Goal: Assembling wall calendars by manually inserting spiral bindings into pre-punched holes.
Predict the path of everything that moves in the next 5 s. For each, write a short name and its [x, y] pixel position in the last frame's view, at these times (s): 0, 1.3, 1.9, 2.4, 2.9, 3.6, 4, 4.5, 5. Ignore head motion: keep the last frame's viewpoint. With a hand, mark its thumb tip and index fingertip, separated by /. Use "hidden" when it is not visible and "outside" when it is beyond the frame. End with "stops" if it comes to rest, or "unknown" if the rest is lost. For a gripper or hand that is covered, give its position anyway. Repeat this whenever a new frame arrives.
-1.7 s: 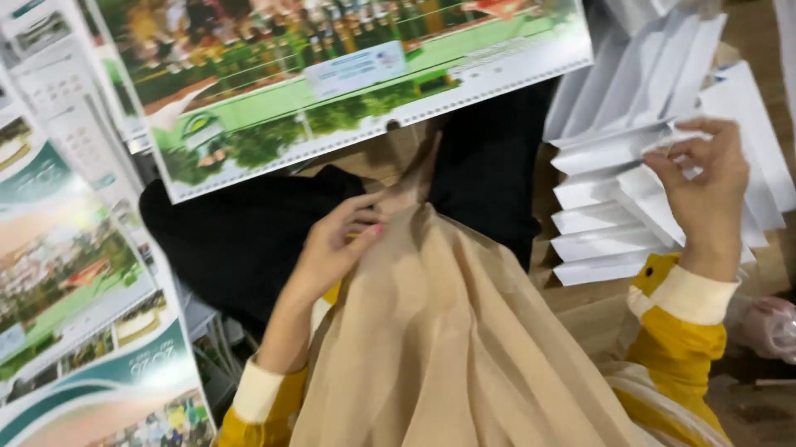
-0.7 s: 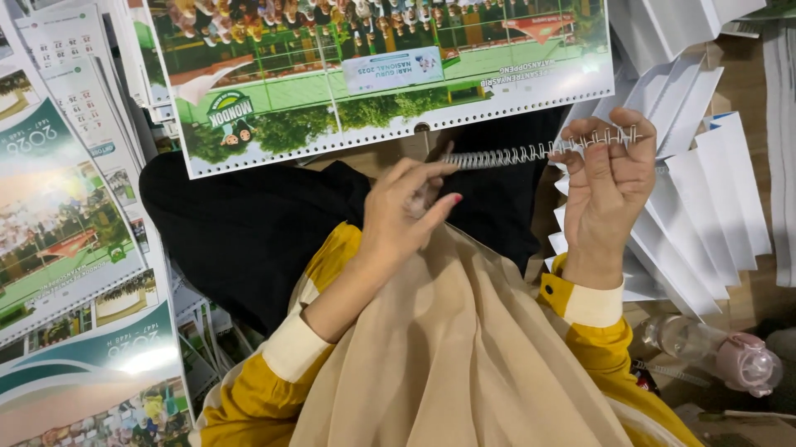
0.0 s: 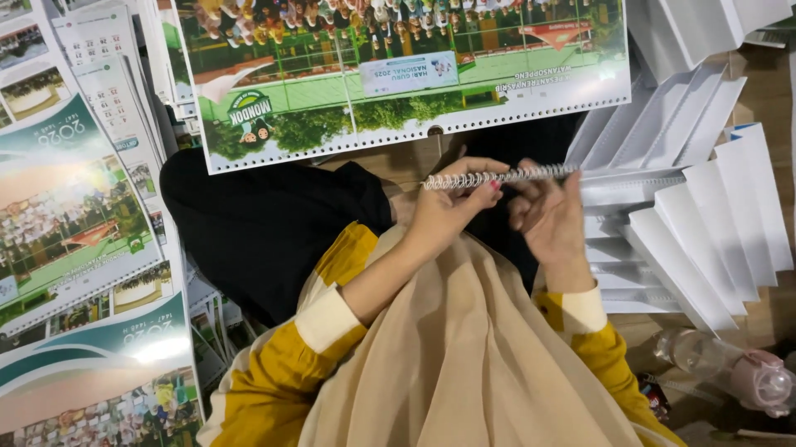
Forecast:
white wire spiral binding: [500, 178] [525, 124] [524, 125] [516, 126] [521, 126] [516, 124] [519, 125] [518, 128] [529, 129]
left hand: [499, 180]/[502, 160] [507, 122]/[507, 140] [503, 124]/[506, 141] [480, 130]/[471, 139] [482, 126]/[462, 139] [475, 127]/[460, 148] [477, 132]/[463, 151] [476, 132]/[455, 150] [443, 133]/[445, 144]
right hand: [578, 173]/[524, 167] [594, 111]/[575, 120] [587, 106]/[576, 122] [579, 112]/[565, 126] [575, 114]/[576, 118] [554, 113]/[558, 117] [566, 112]/[558, 123] [553, 115]/[550, 121] [597, 115]/[601, 123]

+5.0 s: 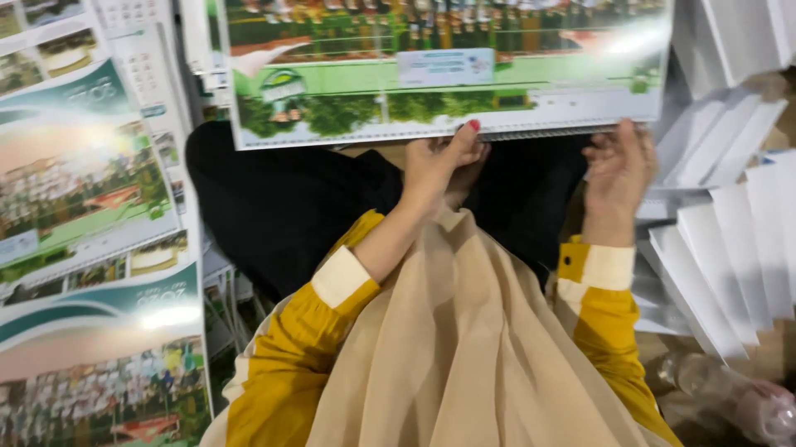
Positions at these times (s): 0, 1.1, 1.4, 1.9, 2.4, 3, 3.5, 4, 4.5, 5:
wall calendar with green group-photo cover: [448, 62] [465, 57] [470, 85] [464, 84] [490, 61] [490, 61] [490, 61] [490, 61] [490, 61] [486, 71]
white wire spiral binding: [553, 132] [587, 134] [572, 142] [583, 137] [590, 140] stops
white wire spiral binding: hidden hidden hidden hidden outside [519, 200] [441, 201] [423, 194] [408, 186] [393, 167]
left hand: [469, 127]/[469, 139] [286, 166]/[252, 135] [301, 170]/[263, 139] [296, 169]/[267, 138] [353, 206]/[358, 199] [405, 238]/[394, 213] [451, 221]/[444, 199] [404, 201]/[403, 192] [354, 186]/[353, 176] [342, 171]/[344, 182]
right hand: [627, 123]/[630, 132] [707, 253]/[727, 240] [709, 254]/[731, 246] [716, 249]/[737, 239] outside [583, 173]/[580, 148] [469, 209]/[472, 194] [477, 193]/[445, 178] [447, 185]/[429, 171] [437, 155]/[426, 168]

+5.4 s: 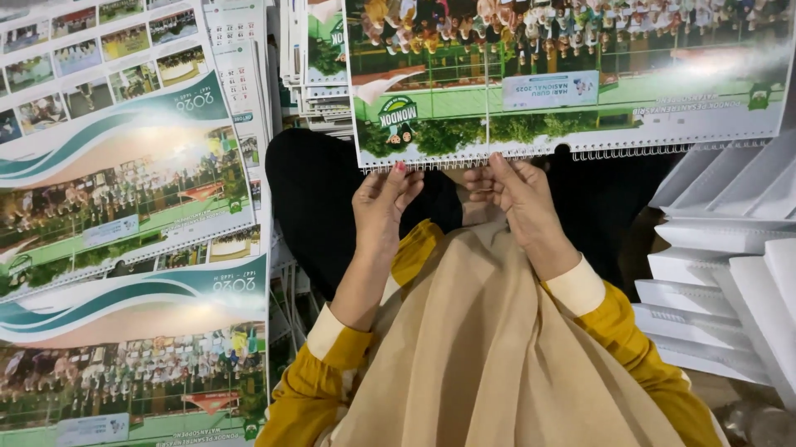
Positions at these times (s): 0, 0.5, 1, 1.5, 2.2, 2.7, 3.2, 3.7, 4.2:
wall calendar with green group-photo cover: [566, 72] [561, 71] [558, 74] [561, 79] [563, 76] [566, 75] [562, 76] [526, 94] [439, 107]
white wire spiral binding: [665, 149] [665, 149] [665, 149] [665, 149] [665, 149] [665, 149] [665, 149] [650, 159] [510, 222]
white wire spiral binding: [455, 164] [454, 162] [452, 163] [453, 164] [454, 163] [458, 162] [455, 163] [452, 171] [330, 177]
left hand: [401, 162]/[398, 182] [402, 165]/[400, 171] [399, 165]/[394, 171] [419, 165]/[411, 172] [383, 163]/[380, 159] [385, 159]/[384, 163] [390, 159]/[388, 160] [452, 158]/[466, 179] [357, 165]/[347, 171]
right hand: [494, 154]/[486, 172] [495, 153]/[493, 176] [491, 153]/[478, 175] [485, 155]/[488, 180] [493, 156]/[506, 170] [502, 154]/[499, 169] [523, 145]/[522, 178] [591, 181]/[572, 171] [582, 208]/[593, 193]

